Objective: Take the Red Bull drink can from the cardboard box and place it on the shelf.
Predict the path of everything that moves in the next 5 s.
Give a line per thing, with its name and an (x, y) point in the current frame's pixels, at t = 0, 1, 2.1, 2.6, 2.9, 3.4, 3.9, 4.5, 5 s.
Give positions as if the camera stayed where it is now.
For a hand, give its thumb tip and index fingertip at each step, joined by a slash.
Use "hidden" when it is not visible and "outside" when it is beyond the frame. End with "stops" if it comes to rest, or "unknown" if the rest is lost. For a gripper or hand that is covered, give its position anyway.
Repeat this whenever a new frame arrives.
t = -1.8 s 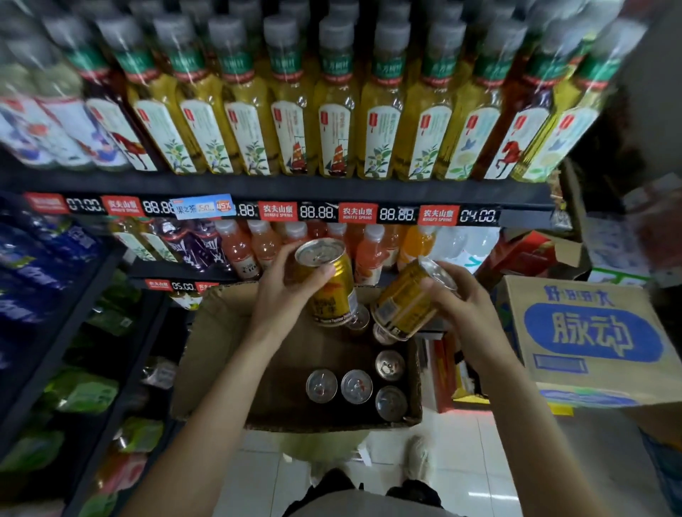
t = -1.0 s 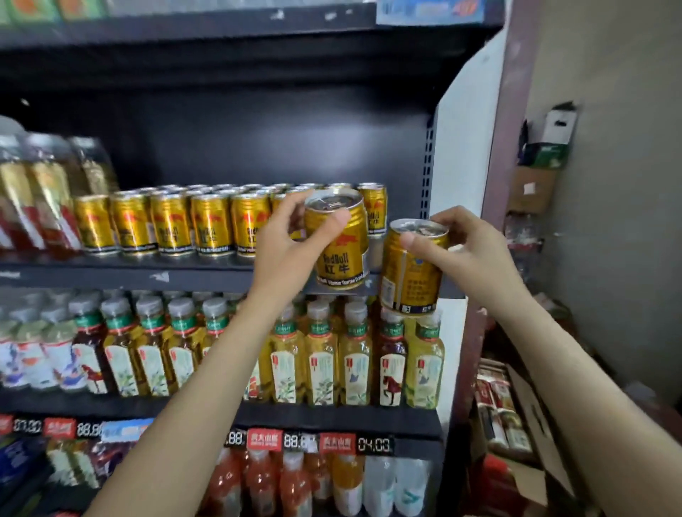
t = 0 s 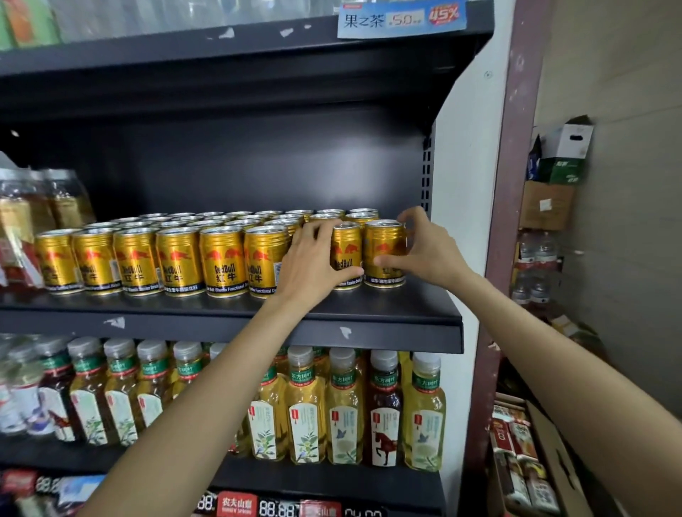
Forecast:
gold Red Bull can: (343, 255) (329, 251) (260, 309) (260, 309) (260, 309) (260, 309) (260, 309) hidden hidden
gold Red Bull can: (385, 253) (362, 248) (292, 314) (292, 314) (292, 314) (292, 314) (292, 314) hidden hidden
gold Red Bull can: outside outside outside outside outside outside outside (301, 273) (321, 261)
gold Red Bull can: outside outside outside outside outside outside outside (375, 264) (374, 261)
left hand: (362, 267)/(338, 217) (331, 267)/(333, 209) (123, 496)/(133, 490) outside outside outside outside/(191, 453) (304, 239)/(290, 218) (334, 242)/(302, 204)
right hand: (373, 259)/(397, 219) (363, 266)/(375, 214) outside outside outside outside outside/(274, 486) (363, 229)/(375, 204) (363, 238)/(382, 218)

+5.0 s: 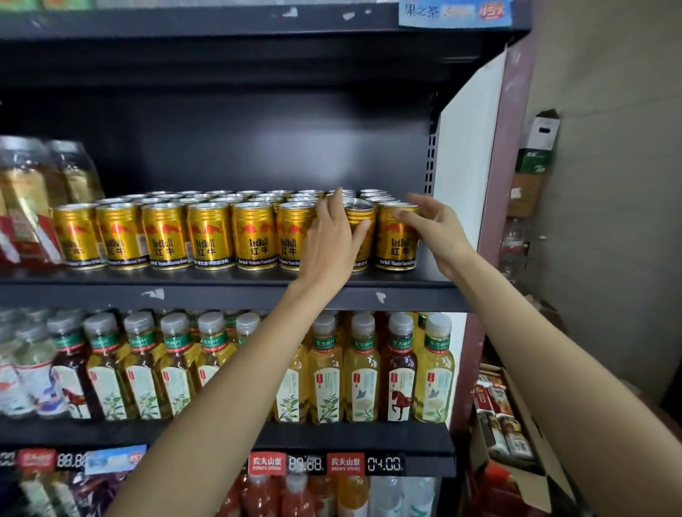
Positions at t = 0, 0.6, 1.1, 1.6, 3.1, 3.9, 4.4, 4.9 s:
gold Red Bull can: hidden hidden hidden hidden outside outside (317, 426) (434, 251)
gold Red Bull can: hidden hidden hidden hidden outside outside (438, 454) (503, 225)
left hand: (369, 217)/(336, 181) (363, 249)/(346, 184) (358, 249)/(342, 186) (358, 250)/(341, 185) outside outside (328, 404)/(331, 369) (462, 231)/(412, 205)
right hand: (392, 213)/(404, 196) (379, 246)/(403, 195) (372, 250)/(388, 200) (373, 251)/(382, 211) outside outside (466, 450)/(435, 389) (508, 204)/(504, 199)

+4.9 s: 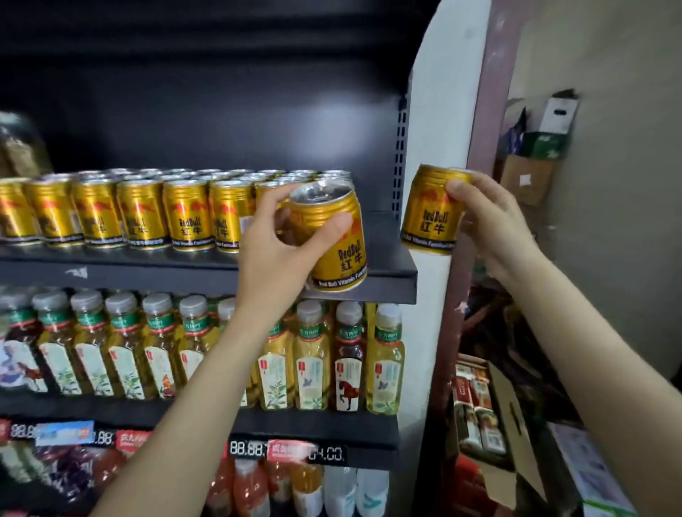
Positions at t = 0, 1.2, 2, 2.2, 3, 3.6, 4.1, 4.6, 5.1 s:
gold Red Bull can: (329, 236) (408, 202) (382, 198) (385, 192) (373, 198) stops
gold Red Bull can: (435, 209) hidden (388, 172) (388, 172) (388, 172) (388, 172) hidden hidden hidden
left hand: (355, 213)/(313, 183) (439, 184)/(395, 160) (393, 189)/(380, 186) (414, 194)/(388, 175) (384, 188)/(387, 181) (390, 168)/(398, 146) (222, 444)/(233, 426) outside outside
right hand: (445, 185)/(443, 180) (436, 224)/(427, 164) (384, 217)/(392, 183) (392, 214)/(396, 183) (372, 200)/(382, 165) (397, 199)/(401, 166) (271, 449)/(266, 430) outside outside

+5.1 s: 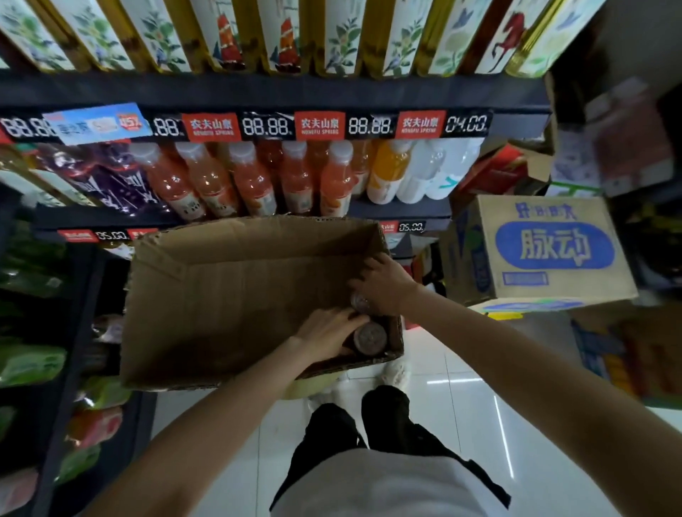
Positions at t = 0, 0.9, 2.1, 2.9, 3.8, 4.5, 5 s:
gold Red Bull can: (363, 301) (361, 255) hidden hidden hidden hidden hidden
gold Red Bull can: (370, 338) (292, 300) hidden hidden hidden hidden hidden
left hand: (355, 345)/(369, 313) (310, 311)/(285, 275) unknown
right hand: (367, 299)/(350, 279) (361, 268)/(374, 233) unknown

